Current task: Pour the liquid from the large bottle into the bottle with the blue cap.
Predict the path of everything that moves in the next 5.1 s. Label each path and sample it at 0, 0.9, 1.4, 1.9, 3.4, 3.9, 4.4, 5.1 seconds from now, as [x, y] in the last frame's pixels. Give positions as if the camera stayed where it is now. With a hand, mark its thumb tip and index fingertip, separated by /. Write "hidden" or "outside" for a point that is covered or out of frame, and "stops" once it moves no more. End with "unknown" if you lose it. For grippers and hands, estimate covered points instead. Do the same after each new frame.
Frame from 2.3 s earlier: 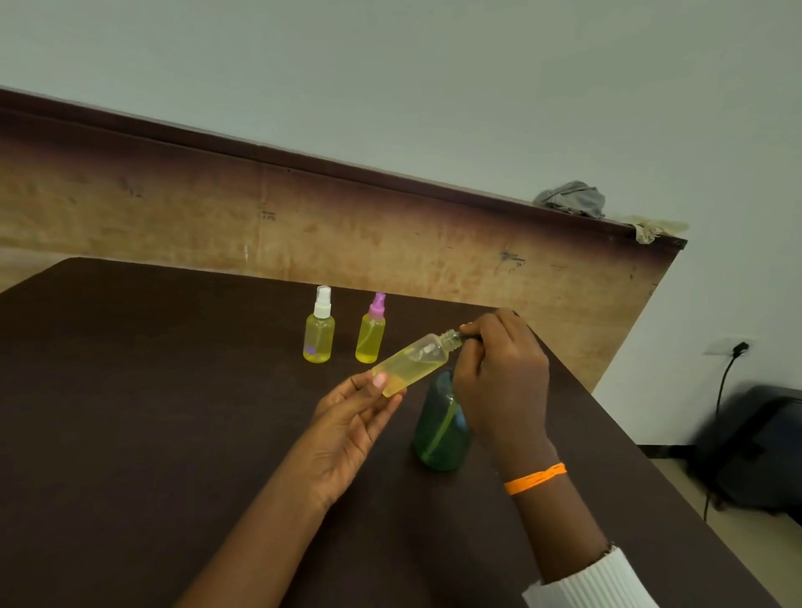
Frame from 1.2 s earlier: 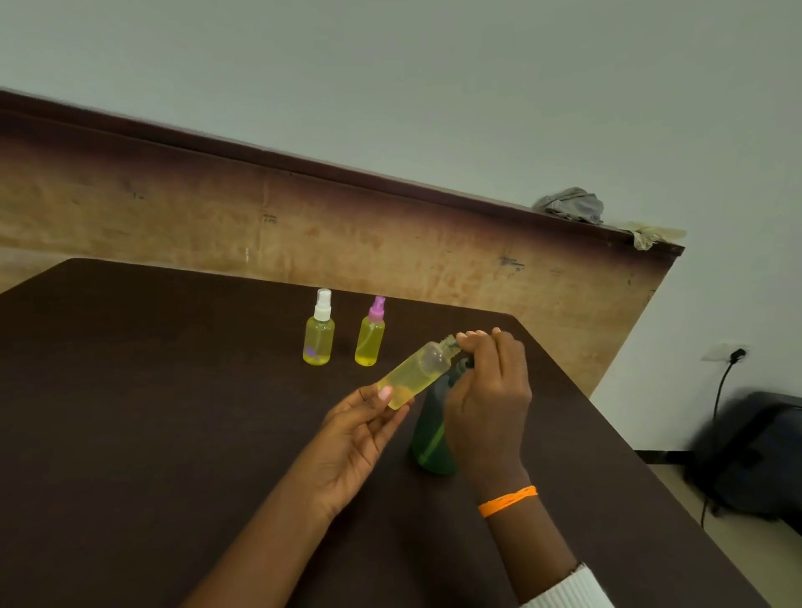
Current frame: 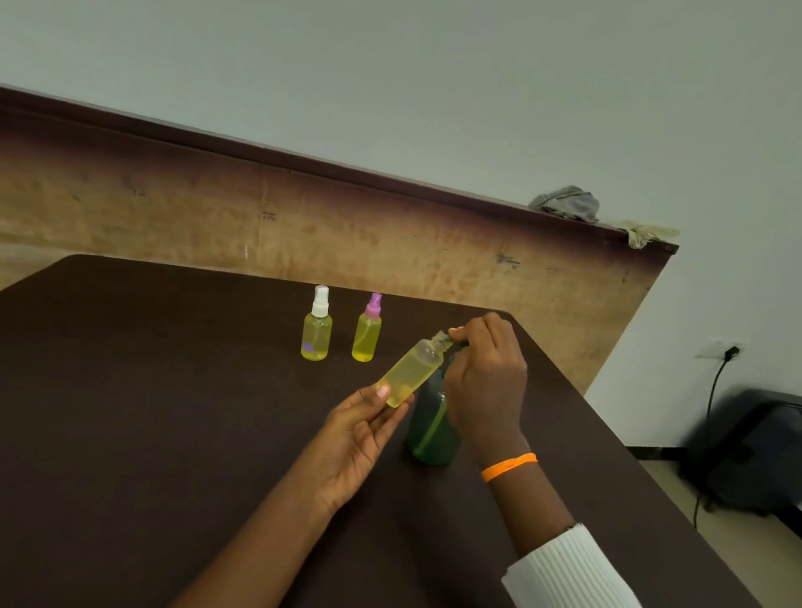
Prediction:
right hand: [474, 334]/[455, 341] [479, 346]/[458, 343] [482, 344]/[460, 345] [472, 334]/[453, 336] [482, 358]/[458, 339] [480, 356]/[456, 338] [474, 348]/[449, 331] [470, 362]/[452, 330]

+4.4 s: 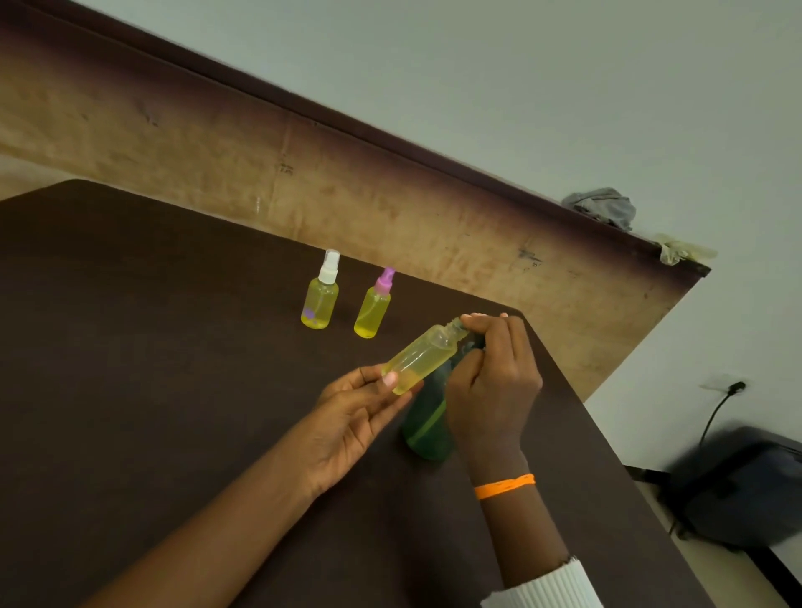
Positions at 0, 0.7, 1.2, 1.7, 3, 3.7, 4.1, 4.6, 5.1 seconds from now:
left hand: [394, 379]/[404, 367] [395, 379]/[406, 366] [394, 378]/[405, 365] [395, 377]/[405, 367] [398, 385]/[416, 377] [397, 383]/[414, 375] [398, 385]/[416, 376] [399, 386]/[418, 376] [402, 375]/[419, 363]
right hand: [491, 342]/[466, 320] [486, 357]/[470, 320] [489, 352]/[474, 323] [477, 354]/[471, 322] [495, 358]/[474, 333] [499, 335]/[476, 333] [492, 342]/[471, 337] [493, 346]/[471, 334] [505, 344]/[477, 315]

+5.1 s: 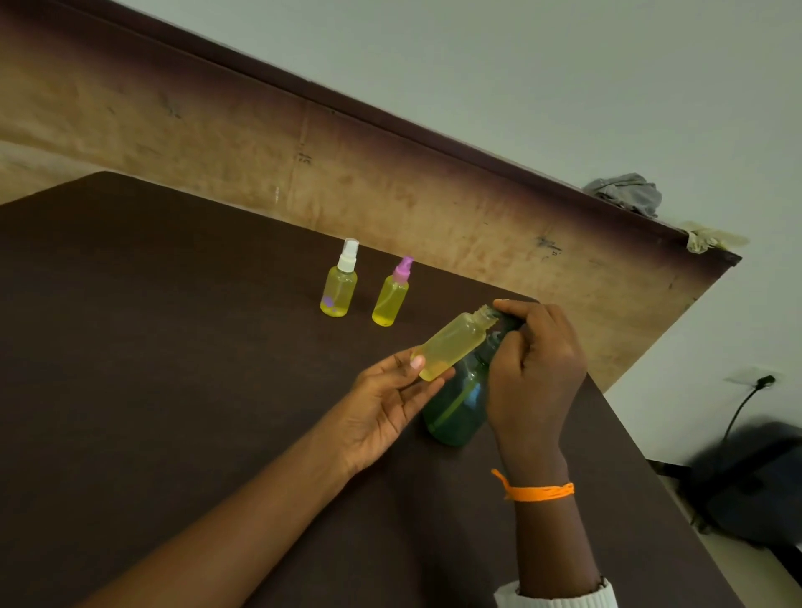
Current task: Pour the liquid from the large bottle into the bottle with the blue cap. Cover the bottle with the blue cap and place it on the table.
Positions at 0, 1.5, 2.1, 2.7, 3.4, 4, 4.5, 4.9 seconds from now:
small clear bottle of yellow liquid: [454, 343] [425, 333] [431, 328] [411, 309] [407, 294] [390, 280] [398, 286] [399, 286]
blue spray cap with tube: hidden [519, 392] [601, 284] [452, 249] [439, 227] [414, 214] [423, 221] [422, 218]
left hand: [423, 361]/[438, 350] [400, 346]/[422, 347] [401, 339]/[423, 340] [382, 322]/[409, 320] [396, 328]/[407, 306] [382, 312]/[401, 300] [390, 315]/[408, 302] [388, 319]/[408, 312]
right hand: [527, 330]/[498, 301] [516, 392]/[511, 380] [590, 279]/[616, 258] [440, 252]/[431, 208] [407, 227]/[428, 238] [423, 236]/[416, 178] [406, 234]/[416, 199] [406, 232]/[417, 202]

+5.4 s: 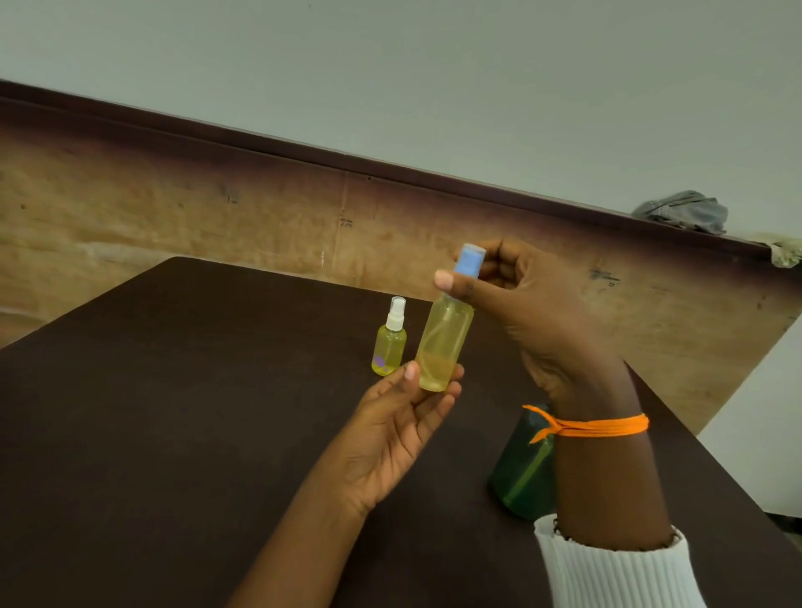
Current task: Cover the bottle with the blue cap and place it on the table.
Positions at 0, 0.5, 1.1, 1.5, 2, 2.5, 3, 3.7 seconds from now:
small clear bottle of yellow liquid: [445, 341] [437, 336] [386, 340] [327, 340] stops
blue spray cap with tube: [467, 267] [462, 267] [389, 281] [334, 298] [329, 307] stops
large green pump bottle: [526, 464] [526, 464] [526, 464] [526, 464] [526, 464] [526, 464] [526, 464] [482, 407]
left hand: [431, 379]/[456, 364] [412, 365]/[451, 360] [398, 370]/[395, 342] [341, 357]/[328, 331] [333, 353]/[322, 337] [346, 380]/[328, 343] [487, 484]/[497, 451] [446, 448]/[450, 378]
right hand: [438, 276]/[453, 259] [448, 277]/[434, 249] [380, 292]/[381, 273] [370, 329]/[364, 319] [370, 354]/[352, 348] [407, 398]/[387, 392] [593, 517]/[605, 485] [465, 445]/[502, 403]

